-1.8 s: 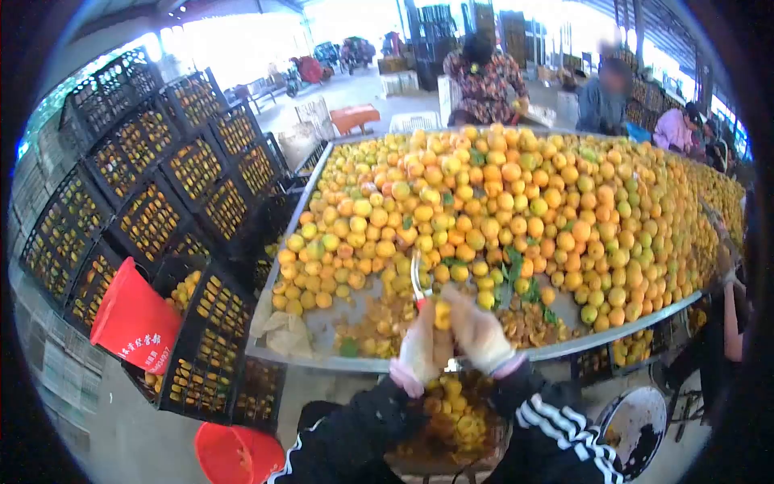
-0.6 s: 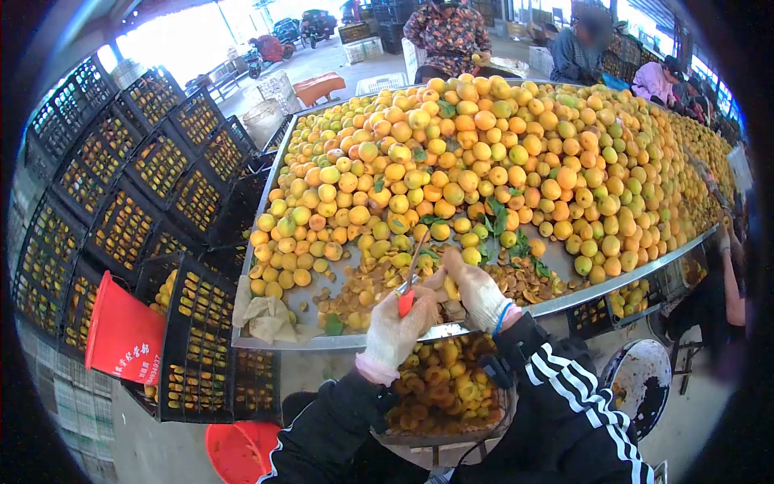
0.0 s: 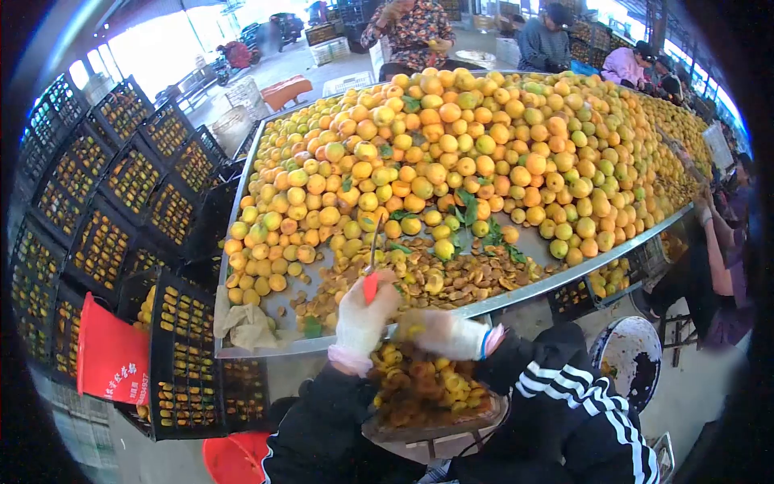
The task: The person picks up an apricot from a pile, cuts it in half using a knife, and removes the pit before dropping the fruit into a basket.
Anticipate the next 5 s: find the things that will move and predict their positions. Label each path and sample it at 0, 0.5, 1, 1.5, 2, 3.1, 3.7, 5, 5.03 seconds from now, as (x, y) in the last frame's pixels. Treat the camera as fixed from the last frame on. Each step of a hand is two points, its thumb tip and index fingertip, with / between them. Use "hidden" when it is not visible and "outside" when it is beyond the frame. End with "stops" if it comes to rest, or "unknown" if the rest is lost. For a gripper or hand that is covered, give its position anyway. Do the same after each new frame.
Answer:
red-handled knife: (371, 271) (371, 268) (376, 279) (424, 274) (422, 277) (426, 294) (425, 297) (396, 276) (392, 274)
apricot: hidden hidden (541, 206) (448, 237) (432, 248) (439, 269) (439, 274) (411, 275) (409, 274)
left hand: (388, 288)/(391, 280) (386, 287)/(390, 280) (396, 290)/(399, 284) (429, 295)/(434, 294) (426, 294)/(426, 298) (431, 309)/(419, 305) (427, 310)/(422, 314) (409, 293)/(398, 265) (407, 292)/(397, 264)
right hand: (409, 344)/(395, 338) (504, 225)/(506, 220) (544, 201)/(528, 199) (475, 225)/(435, 225) (452, 231)/(419, 227) (428, 280)/(421, 250) (427, 281)/(421, 253) (407, 280)/(396, 269) (406, 282)/(395, 268)

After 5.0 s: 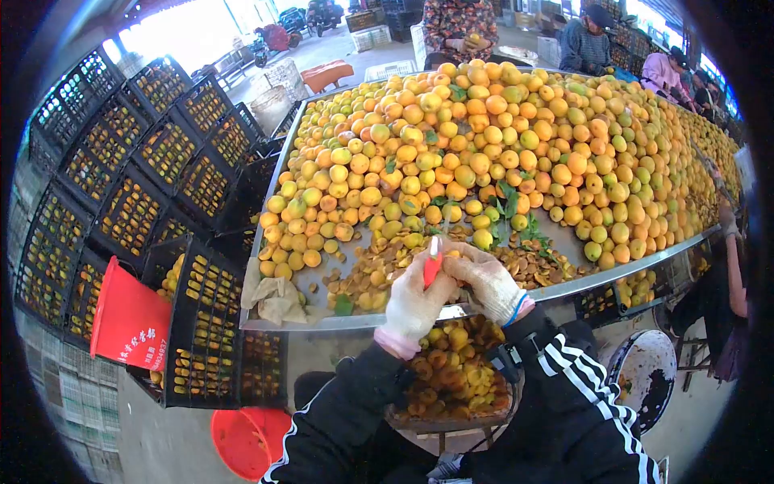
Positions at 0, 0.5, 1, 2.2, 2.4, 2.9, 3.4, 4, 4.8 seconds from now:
red-handled knife: (434, 257) (403, 245) (456, 315) (411, 277) (403, 260) (412, 255) (444, 259) (428, 278) (440, 292)
apricot: (451, 258) (431, 255) (474, 340) hidden hidden hidden hidden hidden hidden
apricot: hidden hidden hidden hidden hidden (512, 248) (490, 233) (455, 245) (450, 278)
left hand: (448, 275)/(440, 247) (430, 267)/(426, 241) (461, 338)/(460, 314) (419, 294)/(420, 285) (413, 282)/(415, 273) (422, 275)/(426, 272) (440, 280)/(453, 283) (424, 294)/(431, 310) (434, 318)/(430, 303)
right hand: (449, 264)/(437, 251) (457, 260)/(450, 238) (465, 353)/(465, 339) (566, 181)/(569, 154) (560, 182)/(563, 163) (508, 251)/(517, 239) (487, 228)/(478, 204) (459, 235)/(446, 221) (463, 240)/(438, 252)

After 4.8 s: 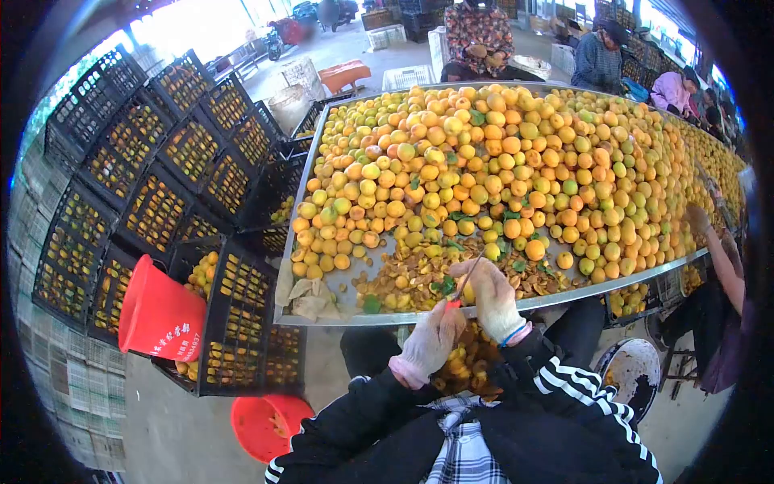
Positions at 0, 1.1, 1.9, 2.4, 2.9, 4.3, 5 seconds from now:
red-handled knife: (457, 298) (451, 308) (440, 314) (449, 310) (453, 312) (435, 272) (452, 289)
apricot: (468, 290) (472, 285) (461, 292) (473, 289) (481, 287) (500, 291) (467, 313)
left hand: (452, 318)/(448, 306) (447, 323)/(440, 307) (444, 326)/(439, 321) (454, 323)/(447, 313) (455, 325)/(452, 315) (453, 292)/(465, 293) (463, 305)/(459, 300)
right hand: (480, 264)/(459, 269) (481, 263)/(468, 252) (449, 307)/(442, 272) (455, 302)/(460, 270) (470, 299)/(473, 275) (513, 266)/(482, 294) (466, 306)/(449, 302)

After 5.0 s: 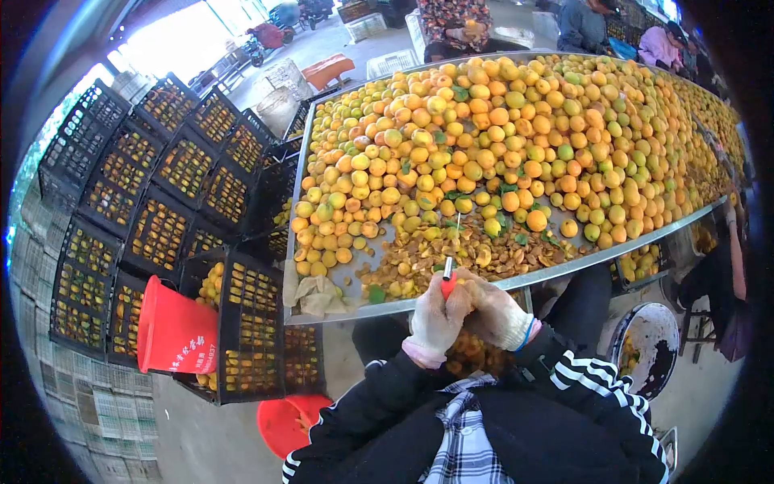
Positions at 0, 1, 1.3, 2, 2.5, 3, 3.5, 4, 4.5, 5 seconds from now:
red-handled knife: (449, 271) (431, 289) (451, 284) (483, 273) (468, 279) (466, 285) (470, 287) (471, 290) (469, 291) (466, 295)
apricot: (536, 220) (536, 219) (531, 225) (500, 238) (497, 242) (499, 255) (497, 262) (496, 260) (491, 265) (498, 259)
left hand: (461, 286)/(457, 281) (442, 295)/(438, 302) (463, 294)/(459, 299) (479, 289)/(483, 295) (468, 297)/(461, 284) (470, 295)/(464, 292) (475, 299)/(468, 293) (479, 296)/(475, 295) (475, 300)/(473, 304) (465, 303)/(455, 295)
right hand: (462, 287)/(445, 284) (532, 220)/(536, 211) (531, 222)/(531, 219) (508, 223)/(478, 226) (493, 234)/(474, 224) (490, 253)/(462, 249) (499, 256)/(464, 252) (478, 269)/(467, 246) (469, 279)/(478, 254) (487, 269)/(485, 250)

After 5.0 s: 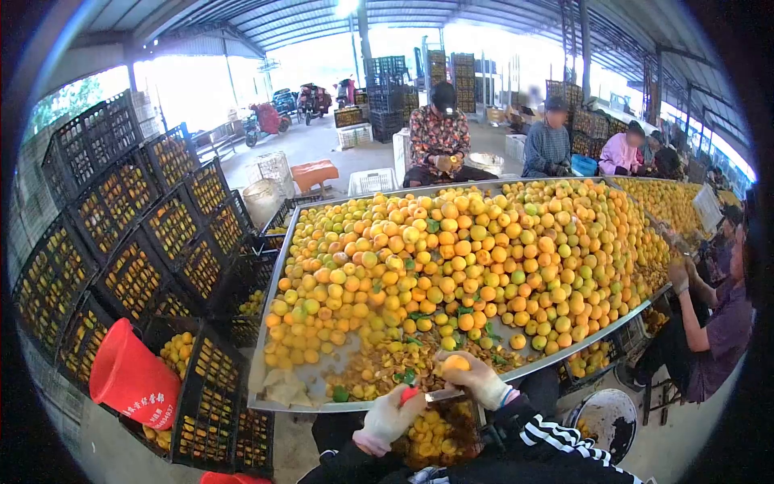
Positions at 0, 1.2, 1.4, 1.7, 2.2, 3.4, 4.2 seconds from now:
red-handled knife: (426, 394) (414, 371) (401, 373) (376, 373) (388, 396) (359, 385) (437, 372)
apricot: (455, 365) (457, 360) (457, 361) (450, 372) (443, 382) hidden hidden
apricot: (518, 341) (518, 341) (518, 341) (518, 341) (518, 341) hidden (470, 345)
left hand: (426, 400)/(416, 395) (415, 385)/(426, 391) (415, 391)/(417, 387) (417, 373)/(426, 378) (426, 401)/(434, 386) (387, 384)/(390, 381) (448, 390)/(451, 392)
right hand: (445, 374)/(443, 360) (473, 339)/(442, 361) (472, 336)/(440, 363) (456, 351)/(436, 373) (439, 365)/(423, 382) (511, 331)/(519, 327) (482, 331)/(456, 331)

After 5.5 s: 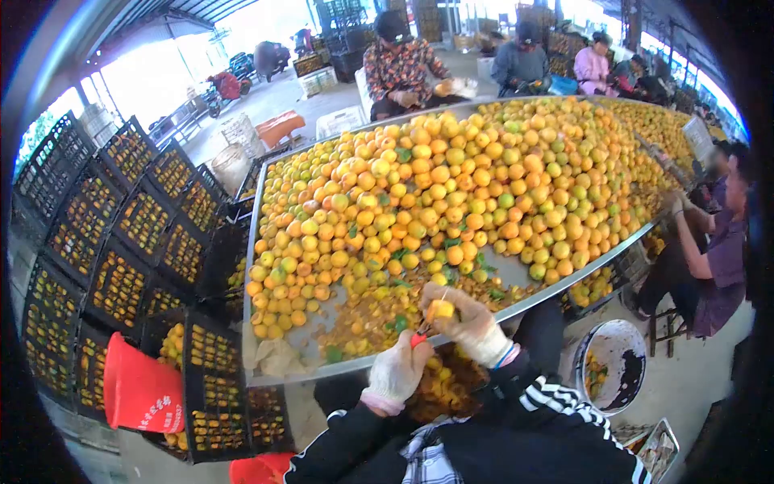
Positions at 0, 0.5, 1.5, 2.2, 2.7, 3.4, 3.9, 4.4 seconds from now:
apricot: (440, 312) (432, 318) (434, 309) (425, 308) (425, 308) (420, 311) (425, 320) (429, 320)
right hand: (436, 322)/(431, 296) (431, 318)/(422, 298) (422, 335)/(418, 304) (417, 315)/(415, 294) (416, 314)/(415, 291) (422, 315)/(418, 284) (419, 331)/(419, 303) (431, 319)/(421, 301)

